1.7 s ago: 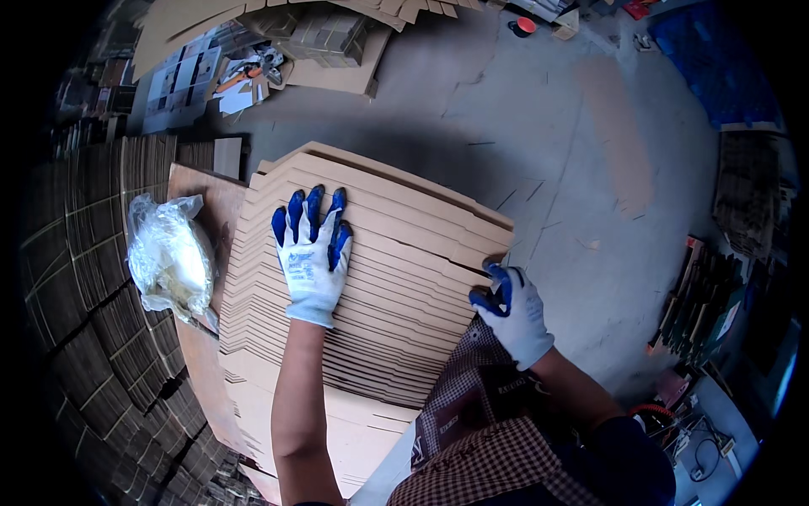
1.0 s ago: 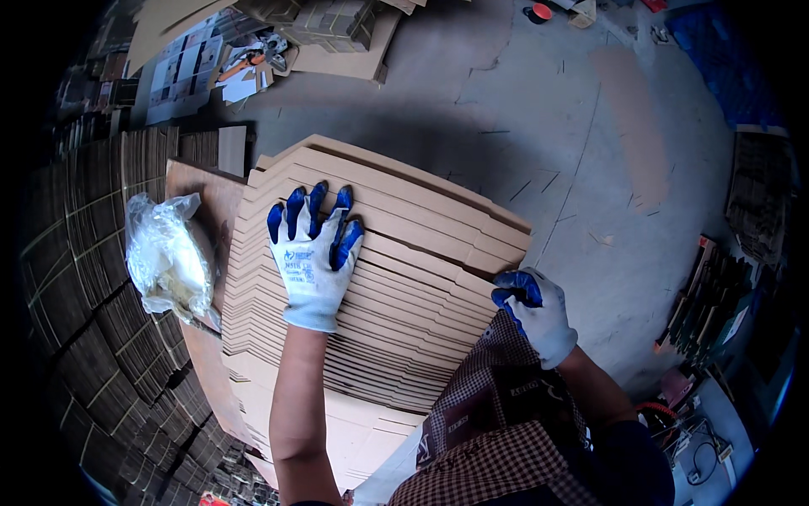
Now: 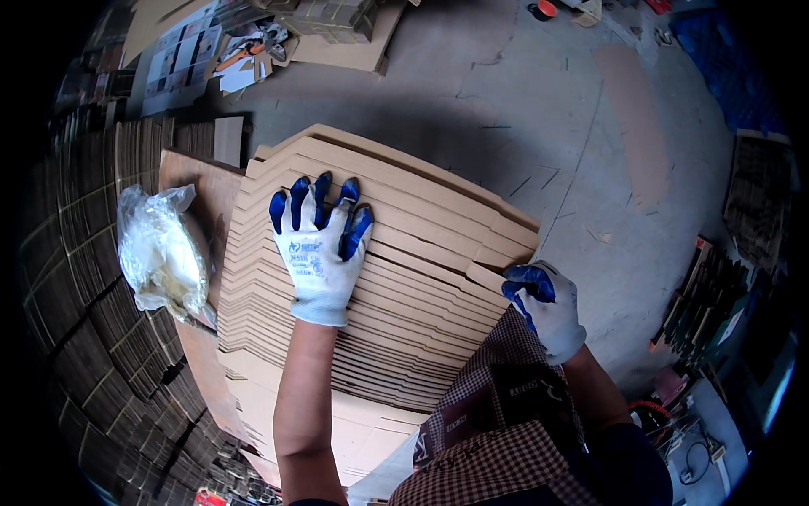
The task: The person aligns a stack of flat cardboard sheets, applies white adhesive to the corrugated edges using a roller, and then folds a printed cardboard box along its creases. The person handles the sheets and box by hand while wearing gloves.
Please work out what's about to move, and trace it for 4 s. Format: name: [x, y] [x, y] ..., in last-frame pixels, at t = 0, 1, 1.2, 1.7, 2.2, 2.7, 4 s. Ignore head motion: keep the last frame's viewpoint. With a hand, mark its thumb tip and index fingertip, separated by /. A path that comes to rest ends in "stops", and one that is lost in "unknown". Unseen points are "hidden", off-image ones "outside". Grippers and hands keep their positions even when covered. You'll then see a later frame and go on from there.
stack of flat brown cardboard sheets: [360, 304] [348, 303] [347, 305] [344, 308] [345, 308] [341, 314] [332, 321]
left hand: [359, 216]/[351, 186] [446, 324]/[420, 250] [445, 325]/[419, 253] [441, 331]/[418, 260] unknown
right hand: [517, 288]/[516, 274] [459, 268]/[472, 237] [460, 265]/[473, 233] [450, 280]/[464, 244] [450, 277]/[465, 241] [448, 279]/[461, 239] [455, 273]/[458, 236]

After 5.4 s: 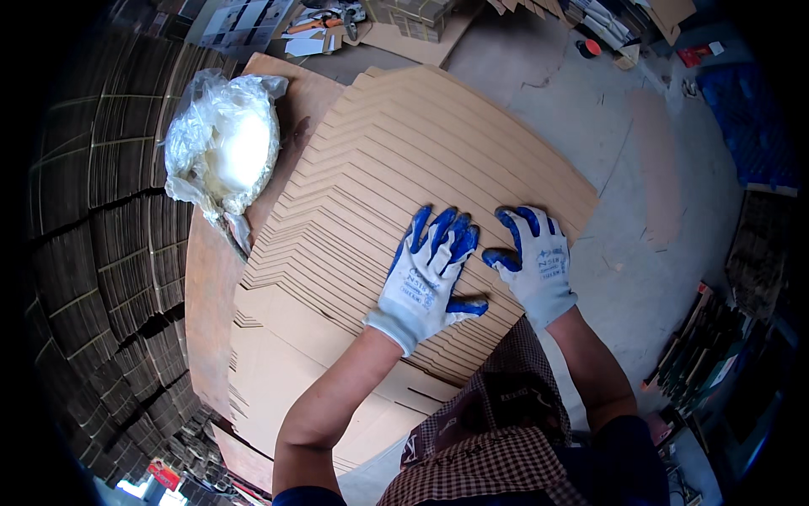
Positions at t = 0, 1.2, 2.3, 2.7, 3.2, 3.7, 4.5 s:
stack of flat brown cardboard sheets: [386, 266] [382, 273] [370, 277] [363, 280] [362, 280] [359, 288] [359, 291]
right hand: [490, 256]/[504, 212] [489, 283]/[500, 240] [487, 290]/[492, 248] [492, 283]/[493, 244] [493, 282]/[496, 244] [471, 306]/[479, 262] [469, 305]/[477, 261]

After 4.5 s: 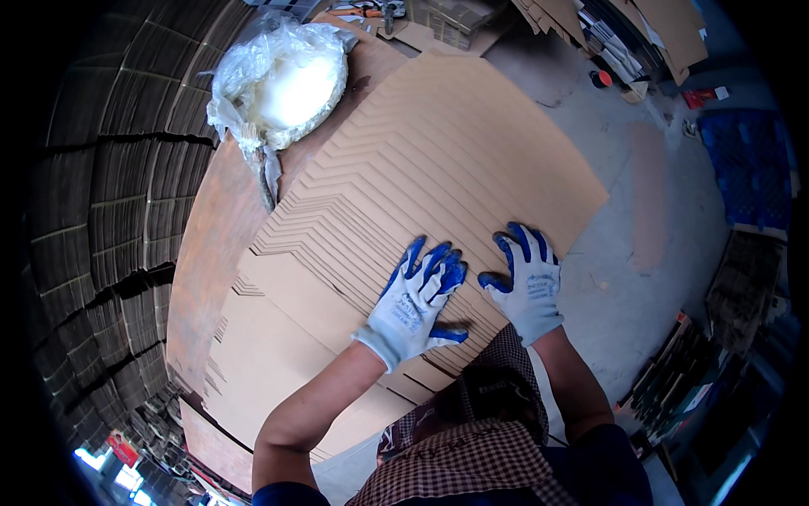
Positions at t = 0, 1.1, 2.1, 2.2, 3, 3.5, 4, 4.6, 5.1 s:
stack of flat brown cardboard sheets: [383, 253] [374, 264] [368, 270] [370, 268] [364, 277] [362, 277] [357, 281] stops
left hand: [465, 342]/[469, 263] [446, 341]/[438, 270] [440, 347]/[434, 276] unknown
right hand: [485, 281]/[500, 238] [462, 295]/[468, 253] [461, 292]/[469, 252] [461, 291]/[469, 252] [441, 302]/[455, 257] [443, 300]/[455, 258] [456, 289]/[458, 259] [439, 301]/[455, 254] [433, 309]/[456, 254]

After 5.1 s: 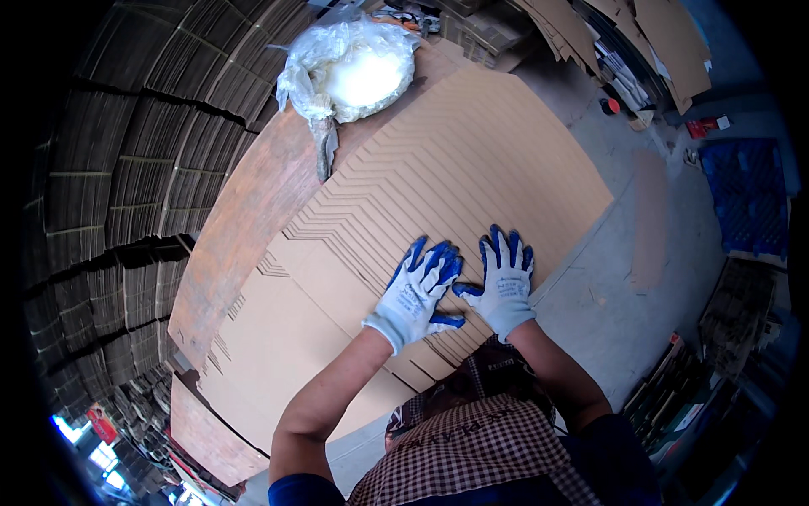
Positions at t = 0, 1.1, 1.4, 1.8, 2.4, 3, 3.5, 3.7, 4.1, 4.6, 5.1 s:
stack of flat brown cardboard sheets: [389, 256] [379, 263] [376, 266] [372, 271] [368, 273] [365, 276] [361, 280] stops
left hand: [460, 325]/[465, 260] [455, 331]/[455, 269] [441, 332]/[433, 278] [426, 337]/[413, 281] [426, 340]/[414, 283] [423, 342]/[411, 286] [418, 348]/[407, 293] [412, 349]/[398, 296] [408, 350]/[395, 296] [409, 352]/[394, 299] [414, 348]/[400, 295]
right hand: [459, 286]/[484, 237] [462, 285]/[487, 236] [458, 286]/[479, 238] [426, 297]/[433, 255] [430, 295]/[434, 254] [424, 302]/[434, 254] [416, 305]/[424, 256] [408, 308]/[411, 264] unknown

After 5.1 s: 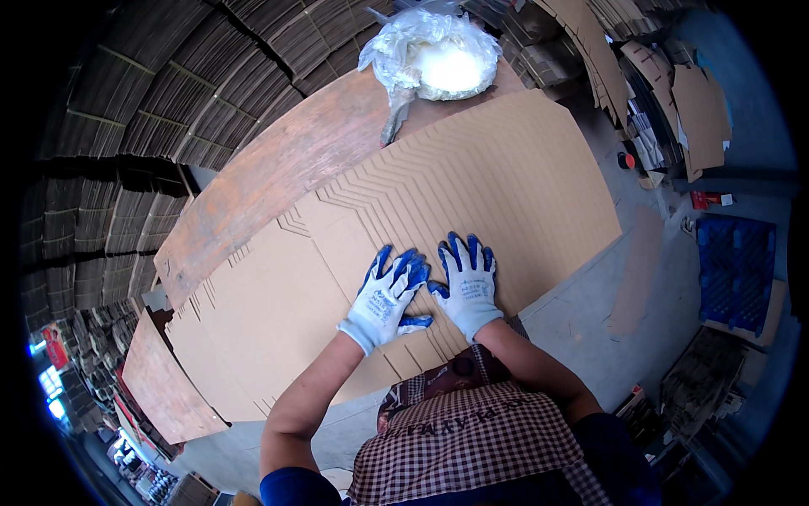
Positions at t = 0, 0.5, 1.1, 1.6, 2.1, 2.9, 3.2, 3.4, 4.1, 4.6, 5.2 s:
stack of flat brown cardboard sheets: [389, 250] [389, 252] [387, 254] [386, 255] [386, 259] [377, 262] stops
small glue brush: [394, 120] [394, 120] [394, 120] [394, 120] [394, 120] [394, 120] [394, 120] [413, 95] [460, 39] [465, 59] [459, 76]
left hand: [428, 325]/[430, 269] [421, 326]/[421, 271] [415, 329]/[414, 272] [409, 328]/[404, 273] [402, 313]/[376, 264] [399, 296]/[379, 260] [402, 287]/[376, 259] [397, 292]/[369, 270] [411, 272]/[384, 246] [407, 283]/[378, 257] [400, 288]/[371, 262]
right hand: [431, 285]/[442, 246] [427, 291]/[442, 244] [419, 297]/[428, 248] unknown

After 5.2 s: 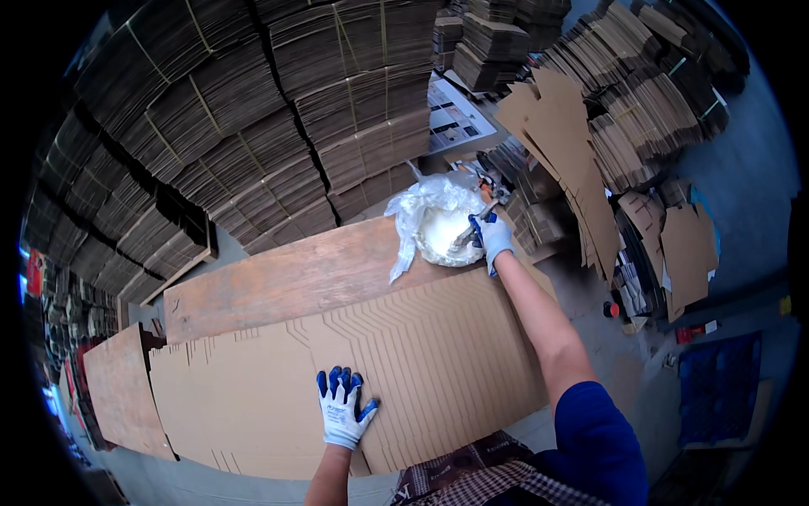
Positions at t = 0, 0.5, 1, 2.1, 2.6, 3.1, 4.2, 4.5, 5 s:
small glue brush: [466, 237] [483, 258] [532, 318] [538, 347] [507, 386] [428, 387] [523, 308] [505, 311] [554, 302]
left hand: [377, 403]/[359, 377] [375, 403]/[358, 377] [368, 403]/[356, 376] [362, 400]/[352, 373] [361, 398]/[352, 372] [367, 399]/[356, 371] [372, 402]/[360, 374] [365, 403]/[355, 375] [364, 403]/[350, 375]
right hand: [469, 217]/[477, 215] [490, 238]/[482, 244] [522, 328]/[530, 315] [538, 360]/[550, 343] [513, 393]/[525, 380] [440, 400]/[440, 384] [521, 320]/[530, 310] [519, 314]/[525, 301] [558, 304]/[570, 296]

